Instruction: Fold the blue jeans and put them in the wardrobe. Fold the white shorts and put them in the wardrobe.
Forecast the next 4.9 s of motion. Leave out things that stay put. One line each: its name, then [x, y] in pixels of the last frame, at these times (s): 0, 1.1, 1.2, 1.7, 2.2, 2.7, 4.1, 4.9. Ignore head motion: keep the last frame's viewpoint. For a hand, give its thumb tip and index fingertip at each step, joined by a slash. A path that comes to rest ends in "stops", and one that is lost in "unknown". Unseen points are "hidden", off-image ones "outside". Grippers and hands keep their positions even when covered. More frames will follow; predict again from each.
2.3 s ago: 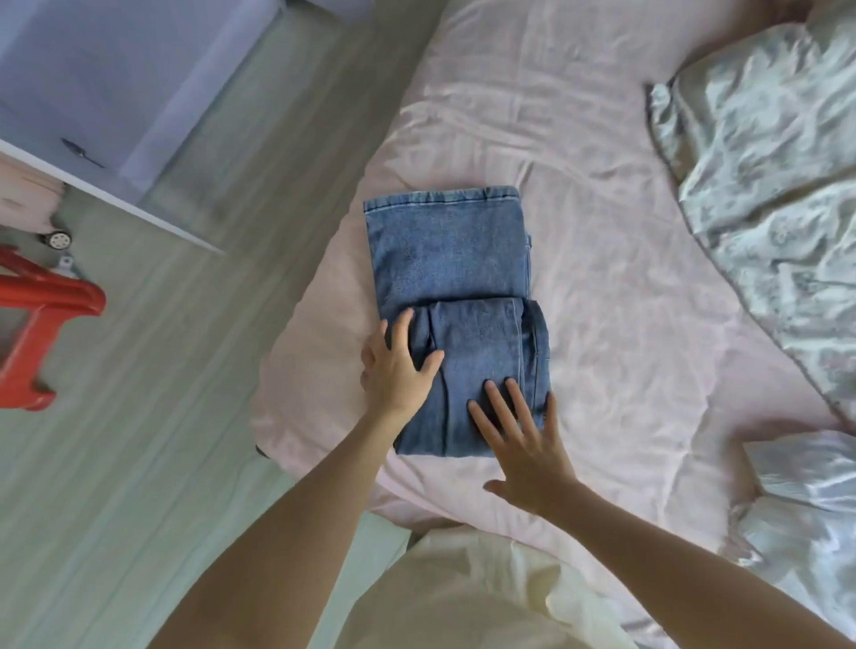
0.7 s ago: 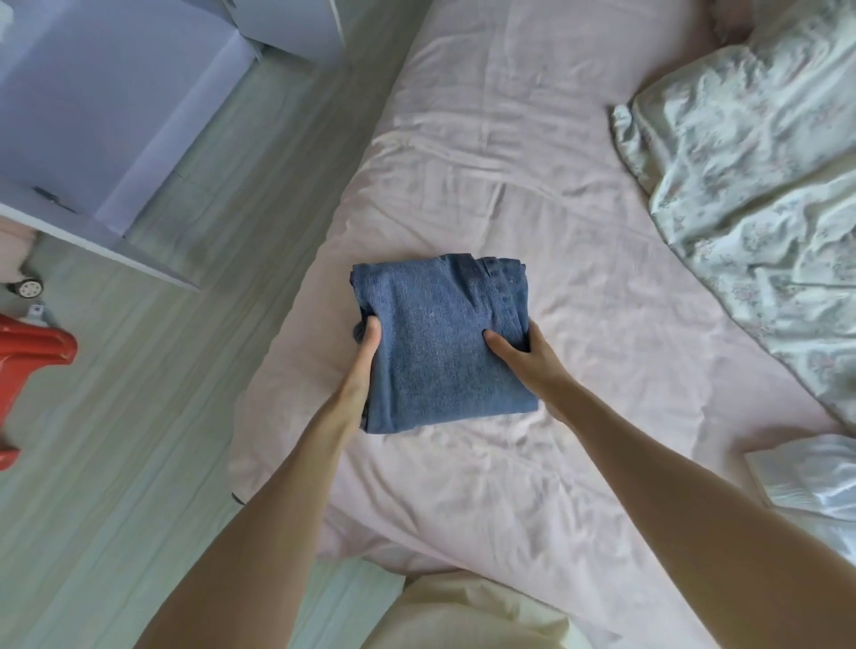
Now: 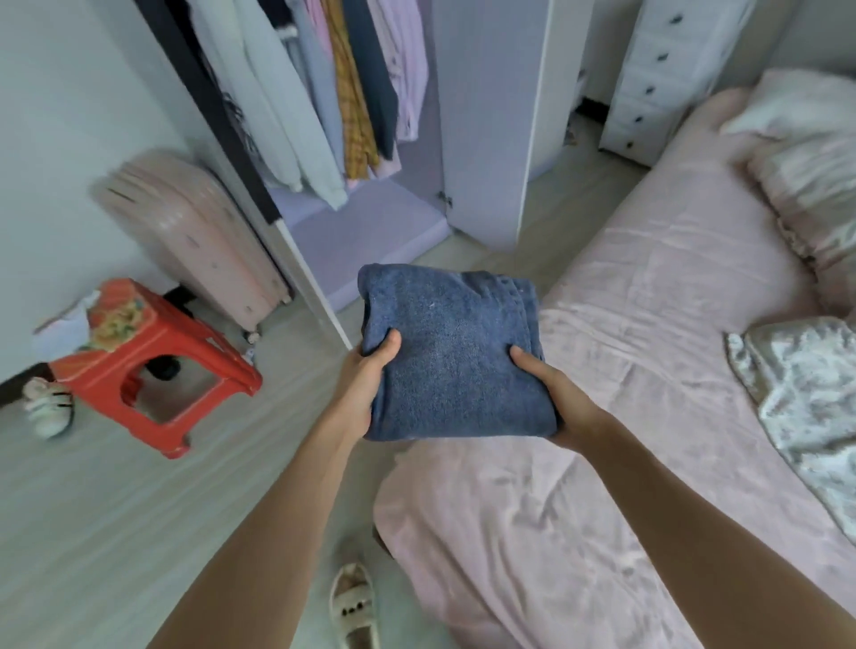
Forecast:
blue jeans: [455, 353] outside outside outside outside outside hidden hidden
left hand: [403, 330]/[403, 332] outside outside outside outside outside [428, 331]/[422, 363] [689, 624]/outside
right hand: [506, 353]/[487, 360] outside outside outside outside outside [355, 312]/[367, 338] outside

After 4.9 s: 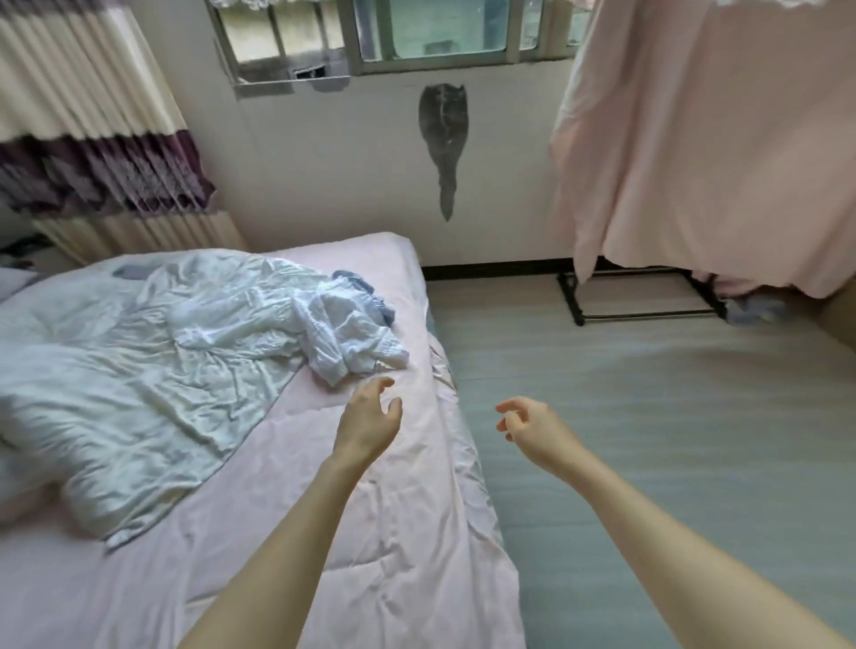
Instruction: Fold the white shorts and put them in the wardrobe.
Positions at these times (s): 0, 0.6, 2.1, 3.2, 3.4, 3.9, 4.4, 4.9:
white shorts: [348, 332] [348, 332] [337, 315] [306, 334] [305, 337] [367, 372] [371, 378] [349, 317]
left hand: [395, 399]/[392, 380] [410, 311]/[401, 306] [287, 288]/[284, 286] [243, 307]/[239, 310] [251, 314]/[242, 306] [352, 315]/[356, 307] [381, 361]/[373, 356] [320, 301]/[308, 289]
right hand: [510, 416]/[495, 411] [467, 285]/[454, 288] [364, 330]/[327, 308] [286, 268]/[284, 273] [300, 255]/[278, 269] [318, 317]/[343, 336] [387, 350]/[368, 360] [300, 280]/[288, 278]

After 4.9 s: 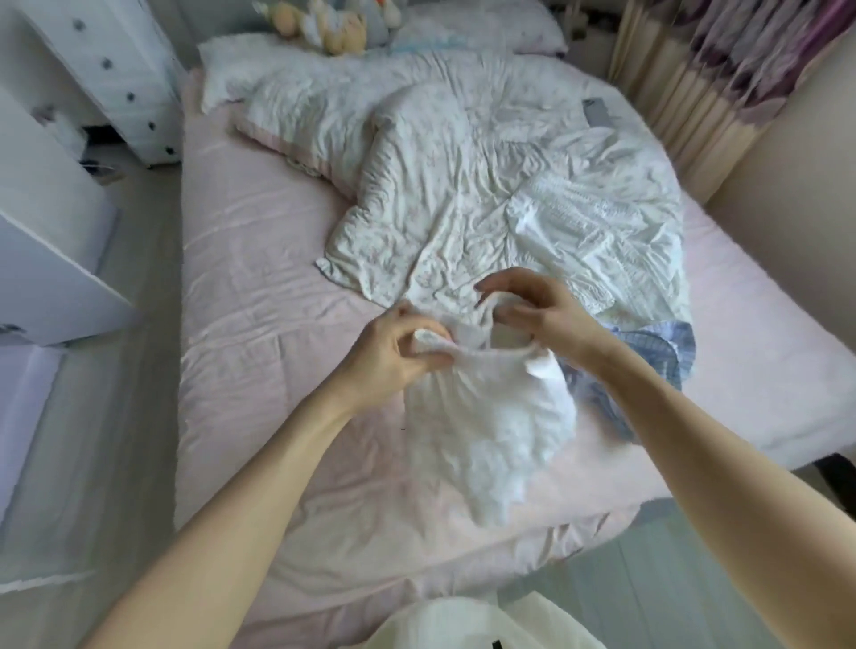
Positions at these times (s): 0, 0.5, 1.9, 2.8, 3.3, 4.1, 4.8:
white shorts: [488, 408] [298, 376] [349, 432] [351, 415] [336, 436] outside outside
left hand: [453, 363]/[456, 339] [167, 253]/[144, 207] [346, 472]/[339, 458] [334, 416]/[315, 400] [307, 444]/[280, 443] outside outside
right hand: [495, 315]/[476, 298] [294, 273]/[272, 244] [412, 506]/[378, 471] [375, 408]/[380, 384] [371, 417]/[379, 416] outside outside

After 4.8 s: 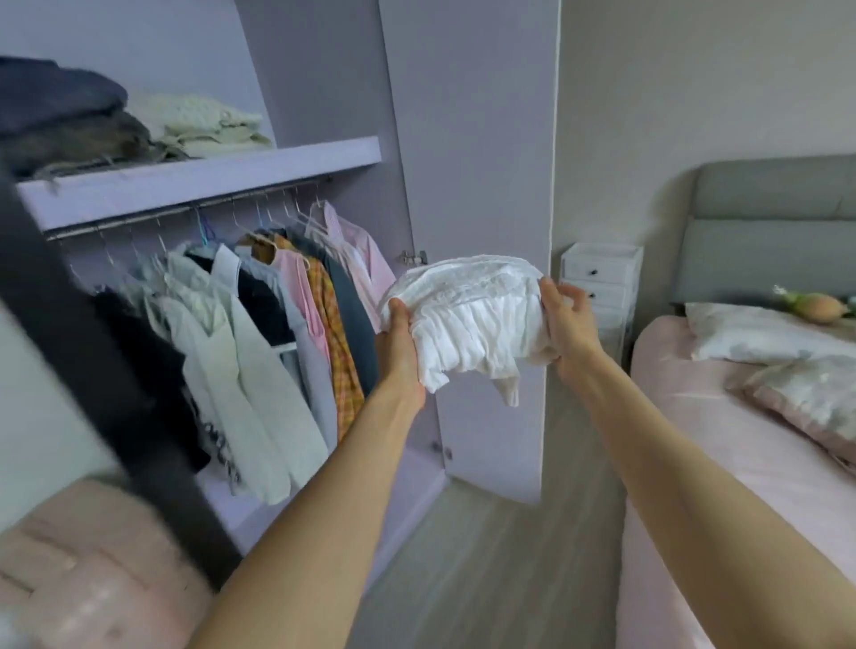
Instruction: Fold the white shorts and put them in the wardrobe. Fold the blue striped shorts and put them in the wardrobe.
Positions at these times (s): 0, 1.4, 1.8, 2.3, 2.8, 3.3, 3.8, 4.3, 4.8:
white shorts: [471, 318] [255, 127] [264, 143] hidden hidden hidden hidden hidden hidden
left hand: [401, 297]/[414, 310] [215, 131]/[200, 119] [290, 351]/[262, 347] outside unknown
right hand: [544, 276]/[542, 284] [274, 127]/[264, 113] [296, 318]/[284, 324] outside unknown

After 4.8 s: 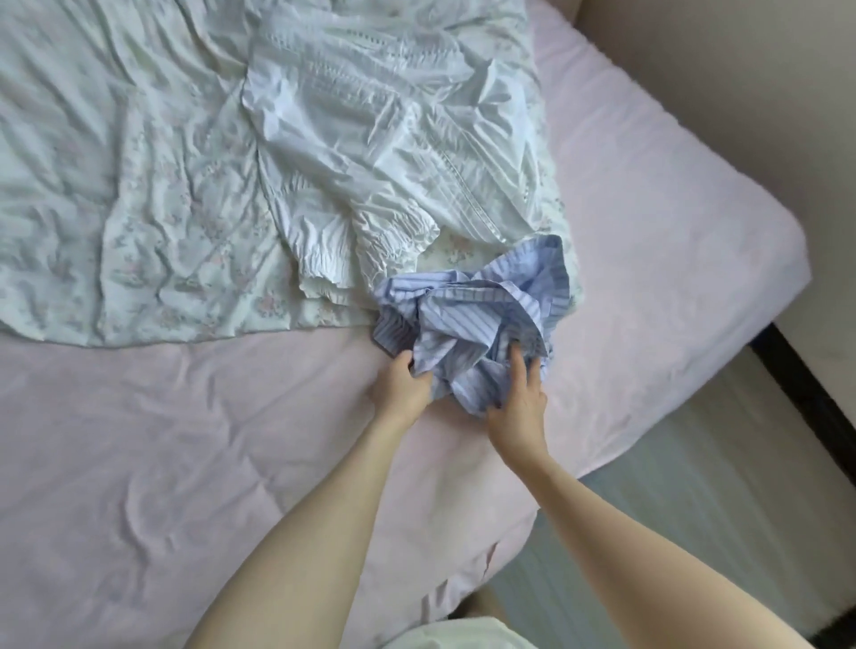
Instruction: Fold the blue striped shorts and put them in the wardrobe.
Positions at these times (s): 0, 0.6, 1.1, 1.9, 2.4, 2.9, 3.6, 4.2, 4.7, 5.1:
blue striped shorts: [475, 325] [223, 563] [78, 569] outside outside [173, 516] [223, 476] outside hidden hidden
left hand: [425, 368]/[422, 366] [274, 466]/[251, 356] [56, 544]/[69, 469] outside outside [188, 539]/[184, 539] [177, 487]/[152, 483] outside unknown
right hand: [499, 406]/[513, 342] [264, 320]/[252, 344] [72, 396]/[108, 389] unknown

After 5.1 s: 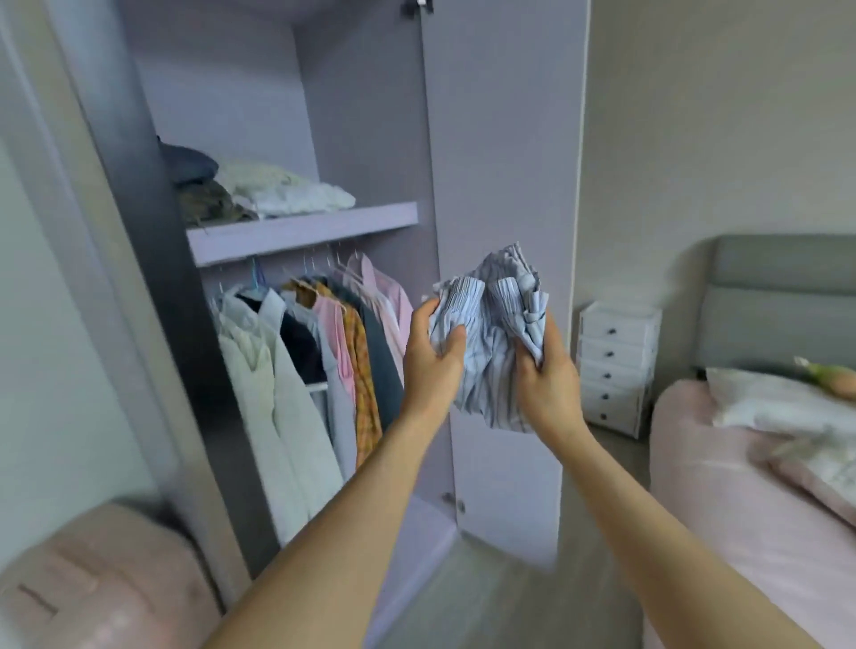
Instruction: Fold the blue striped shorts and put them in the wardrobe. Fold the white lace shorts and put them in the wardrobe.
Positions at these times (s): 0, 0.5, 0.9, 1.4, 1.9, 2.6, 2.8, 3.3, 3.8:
blue striped shorts: [488, 335] [375, 162] [291, 174] [309, 198] hidden hidden hidden hidden hidden
left hand: [460, 329]/[448, 298] [360, 152]/[343, 117] [263, 159]/[239, 132] [305, 188]/[295, 185] [573, 255]/[578, 247] outside outside outside outside
right hand: [524, 347]/[529, 296] [394, 157]/[387, 127] [315, 154]/[314, 150] [330, 195]/[322, 190] [617, 282]/[606, 280] outside outside unknown

